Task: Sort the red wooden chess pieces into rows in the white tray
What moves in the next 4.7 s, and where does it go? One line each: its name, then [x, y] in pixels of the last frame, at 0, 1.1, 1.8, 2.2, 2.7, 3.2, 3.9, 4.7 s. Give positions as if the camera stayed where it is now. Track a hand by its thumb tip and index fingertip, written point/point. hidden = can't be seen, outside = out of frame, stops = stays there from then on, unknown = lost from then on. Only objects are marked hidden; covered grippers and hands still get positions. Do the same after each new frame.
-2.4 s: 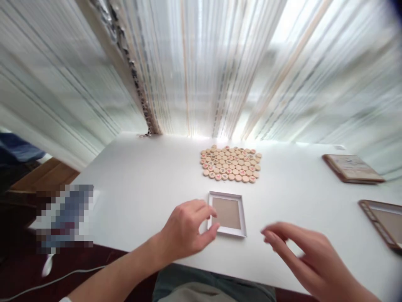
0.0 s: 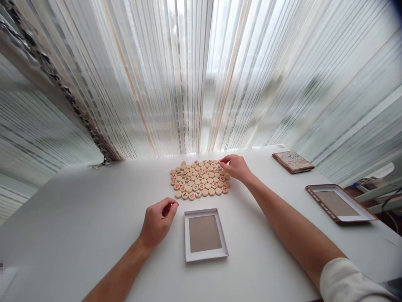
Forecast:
wooden chess piece with black 将 character: hidden [222, 167] [202, 198] [200, 207] [200, 211] [201, 208] [201, 212] hidden
left hand: [176, 203]/[177, 209] [178, 205]/[178, 211] [197, 201]/[197, 196] [200, 208]/[200, 205] [202, 211]/[204, 207] [203, 216]/[202, 202] [204, 220]/[207, 206] [204, 220]/[208, 209]
right hand: [219, 162]/[220, 158] [216, 164]/[217, 160] [203, 201]/[202, 197] [201, 207]/[201, 205] [198, 210]/[201, 210] [199, 212]/[199, 205] [200, 213]/[202, 215] [199, 218]/[202, 218]

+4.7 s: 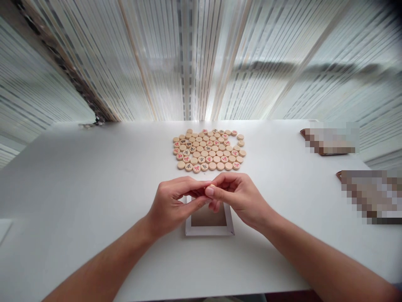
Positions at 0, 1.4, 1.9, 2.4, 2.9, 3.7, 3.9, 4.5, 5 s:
wooden chess piece with black 将 character: hidden [206, 182] [207, 180] [207, 182] [208, 187] [209, 193] [209, 189] [211, 191] [206, 183]
left hand: [210, 198]/[217, 185] [206, 190]/[206, 176] [205, 188]/[204, 176] [205, 189]/[205, 178] [209, 196]/[208, 181] [211, 201]/[213, 188] [210, 199]/[211, 184] [212, 200]/[213, 186] [206, 187]/[208, 188]
right hand: [205, 196]/[208, 195] [209, 186]/[205, 176] [207, 188]/[205, 176] [206, 187]/[204, 182] [209, 179]/[208, 197] [205, 188]/[215, 204] [208, 191]/[215, 202] [207, 192]/[216, 203] [207, 186]/[207, 188]

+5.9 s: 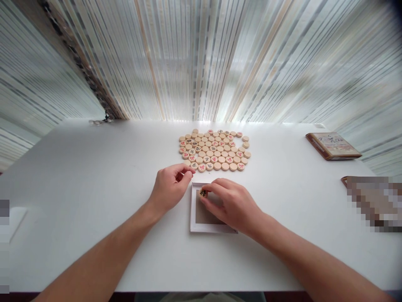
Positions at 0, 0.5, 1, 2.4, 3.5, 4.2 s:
wooden chess piece with black 将 character: [203, 193] [196, 189] stops
left hand: [190, 173]/[195, 177] [192, 177]/[198, 182] [191, 177]/[197, 182] [176, 162]/[178, 169] [182, 156]/[184, 153] [194, 161]/[196, 159]
right hand: [204, 196]/[203, 194] [197, 192]/[197, 192] [196, 191]/[198, 193] [256, 147]/[257, 164] [248, 141]/[250, 140] [234, 158]/[232, 158]

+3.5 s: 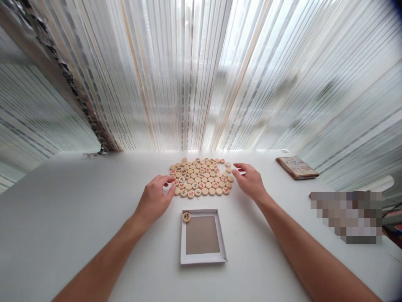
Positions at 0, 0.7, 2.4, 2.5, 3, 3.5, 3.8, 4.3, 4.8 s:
wooden chess piece with red character: [225, 190] [225, 190] hidden [215, 192] [214, 194] [213, 198] [216, 204] stops
left hand: [174, 185]/[176, 181] [185, 189]/[187, 187] [180, 194]/[183, 192] [180, 194]/[183, 192] [177, 186]/[178, 188] [178, 187]/[179, 189] [178, 186]/[178, 191] stops
right hand: [231, 168]/[233, 166] [220, 184]/[218, 184] unknown

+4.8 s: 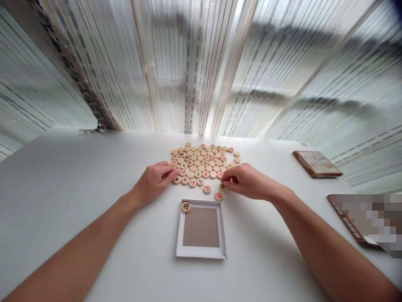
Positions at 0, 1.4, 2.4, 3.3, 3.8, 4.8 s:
wooden chess piece with black character: hidden hidden [218, 174] [217, 183] stops
left hand: [178, 171]/[176, 179] [191, 174]/[187, 181] [193, 171]/[193, 177] [193, 170]/[195, 171] [193, 169]/[192, 171] [196, 168]/[198, 169]

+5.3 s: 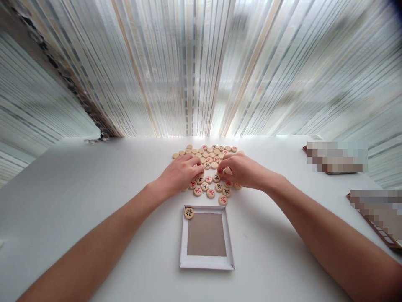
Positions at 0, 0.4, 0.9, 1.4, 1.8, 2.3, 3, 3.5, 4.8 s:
left hand: [199, 172]/[201, 176] [202, 174]/[200, 179] [200, 169]/[202, 171] [193, 163]/[195, 165] [186, 156]/[187, 158] [183, 163]/[183, 165] [187, 167]/[185, 166] [186, 162]/[188, 165] [186, 161]/[187, 164]
right hand: [223, 175]/[220, 177] [221, 176]/[221, 179] [221, 171]/[221, 176] [233, 169]/[232, 170] [226, 173]/[231, 178] [228, 170]/[235, 176] [234, 182]/[239, 182] [232, 179]/[246, 182] [238, 182]/[247, 178]

